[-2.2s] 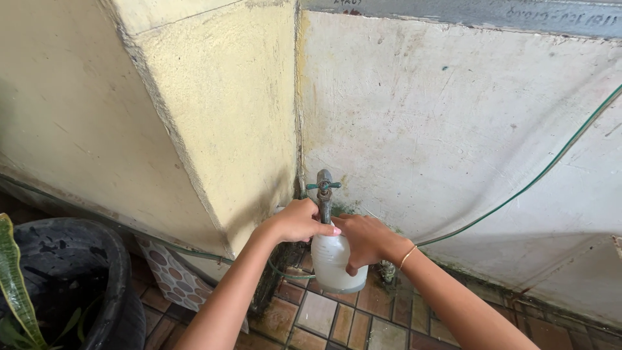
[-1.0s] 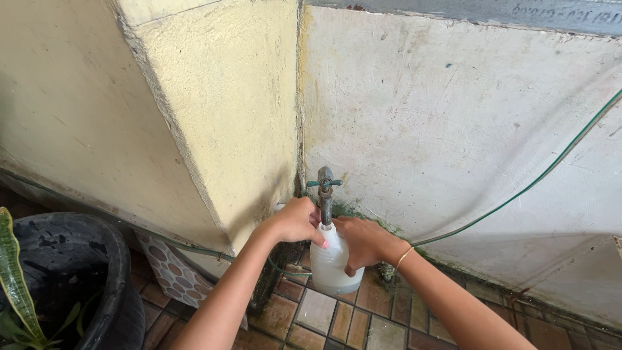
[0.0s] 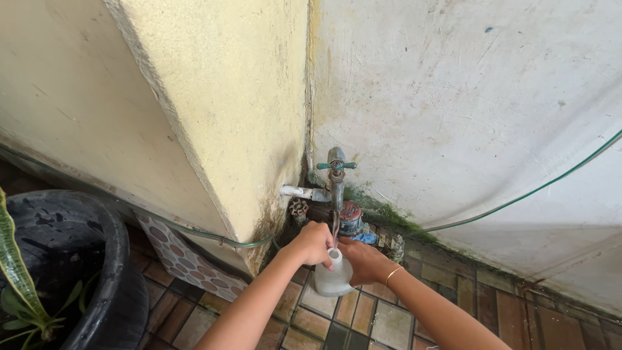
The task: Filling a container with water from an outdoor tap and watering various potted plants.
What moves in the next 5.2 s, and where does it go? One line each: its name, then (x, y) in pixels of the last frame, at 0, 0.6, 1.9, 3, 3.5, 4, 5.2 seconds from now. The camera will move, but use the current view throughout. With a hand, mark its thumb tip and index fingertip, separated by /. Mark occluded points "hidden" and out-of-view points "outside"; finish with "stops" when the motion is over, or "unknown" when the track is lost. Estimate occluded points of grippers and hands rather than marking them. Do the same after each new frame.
right hand: (351, 286)/(332, 253) (358, 282)/(332, 244) (339, 179)/(337, 165) (335, 174)/(336, 165) (333, 173)/(335, 165) (329, 176)/(333, 166) (345, 216)/(341, 214)

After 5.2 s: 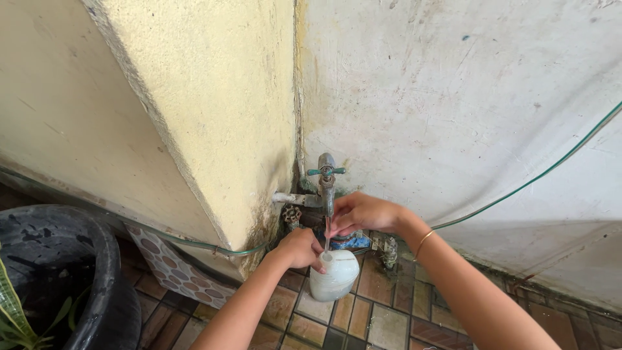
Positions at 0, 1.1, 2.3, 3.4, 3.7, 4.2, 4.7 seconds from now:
right hand: (335, 221)/(331, 219) (309, 174)/(316, 171) stops

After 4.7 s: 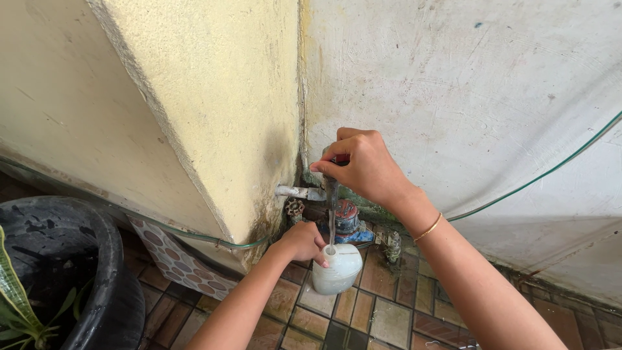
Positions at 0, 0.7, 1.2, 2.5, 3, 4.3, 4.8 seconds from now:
left hand: (323, 268)/(325, 251) (324, 268)/(325, 252) (322, 268)/(324, 252) (323, 268)/(324, 252) (324, 268)/(325, 253) (336, 264)/(330, 250) (317, 269)/(327, 245)
right hand: (314, 169)/(323, 161) (315, 168)/(326, 162) (315, 168)/(326, 161) (316, 159)/(326, 155) (331, 176)/(319, 160) (332, 161)/(322, 156) (334, 179)/(319, 157)

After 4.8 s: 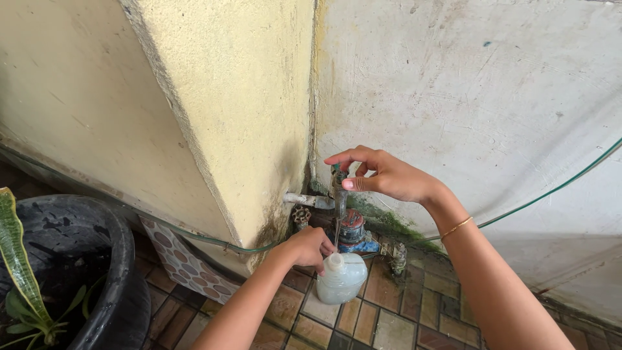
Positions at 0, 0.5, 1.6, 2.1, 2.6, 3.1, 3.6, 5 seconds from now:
white plastic jug: (341, 278) (340, 277) (331, 286) (397, 281) outside hidden hidden hidden
green tap handle: (339, 172) (334, 169) (340, 174) (361, 191) (361, 191) hidden hidden hidden
left hand: (320, 275)/(331, 252) (324, 272)/(337, 253) (338, 289)/(332, 261) (412, 268)/(402, 249) outside unknown
right hand: (342, 186)/(327, 164) (326, 162)/(347, 177) (329, 183)/(351, 184) (439, 324)/(395, 270) outside unknown

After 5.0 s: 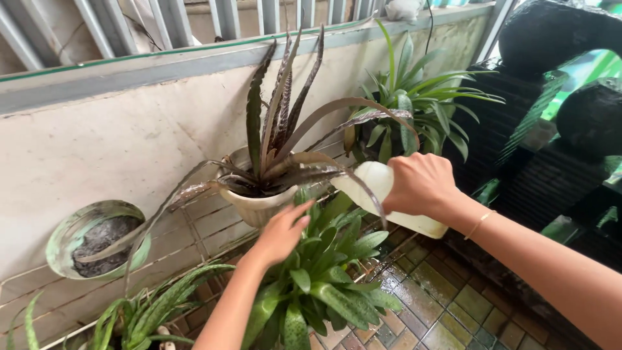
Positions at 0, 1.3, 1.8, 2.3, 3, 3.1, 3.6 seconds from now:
white plastic jug: (391, 198) (381, 287) (412, 265) (433, 279) (443, 253) (433, 243) (407, 240)
left hand: (306, 222)/(308, 200) (291, 302)/(250, 313) (287, 307)/(294, 307) unknown
right hand: (388, 206)/(402, 184) (403, 303)/(379, 265) (432, 282)/(405, 233) (455, 301)/(425, 243) (452, 274)/(439, 222) (436, 263)/(432, 215) (404, 254)/(408, 215)

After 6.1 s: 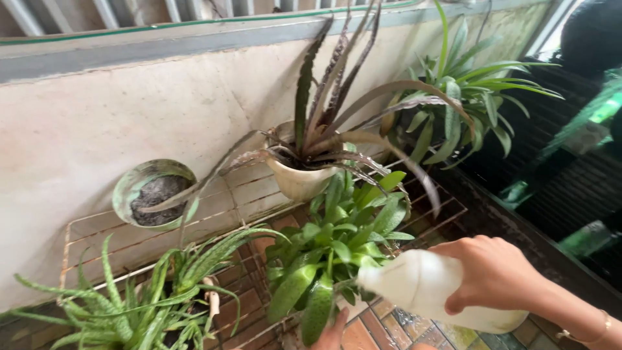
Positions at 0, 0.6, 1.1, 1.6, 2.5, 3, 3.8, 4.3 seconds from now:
white plastic jug: (439, 289) (526, 285) outside outside outside outside (568, 11) (556, 26)
right hand: (455, 312)/(429, 256) (530, 293)/(530, 260) outside outside outside (530, 6)/outside (575, 26)/outside (570, 38)/(539, 7)

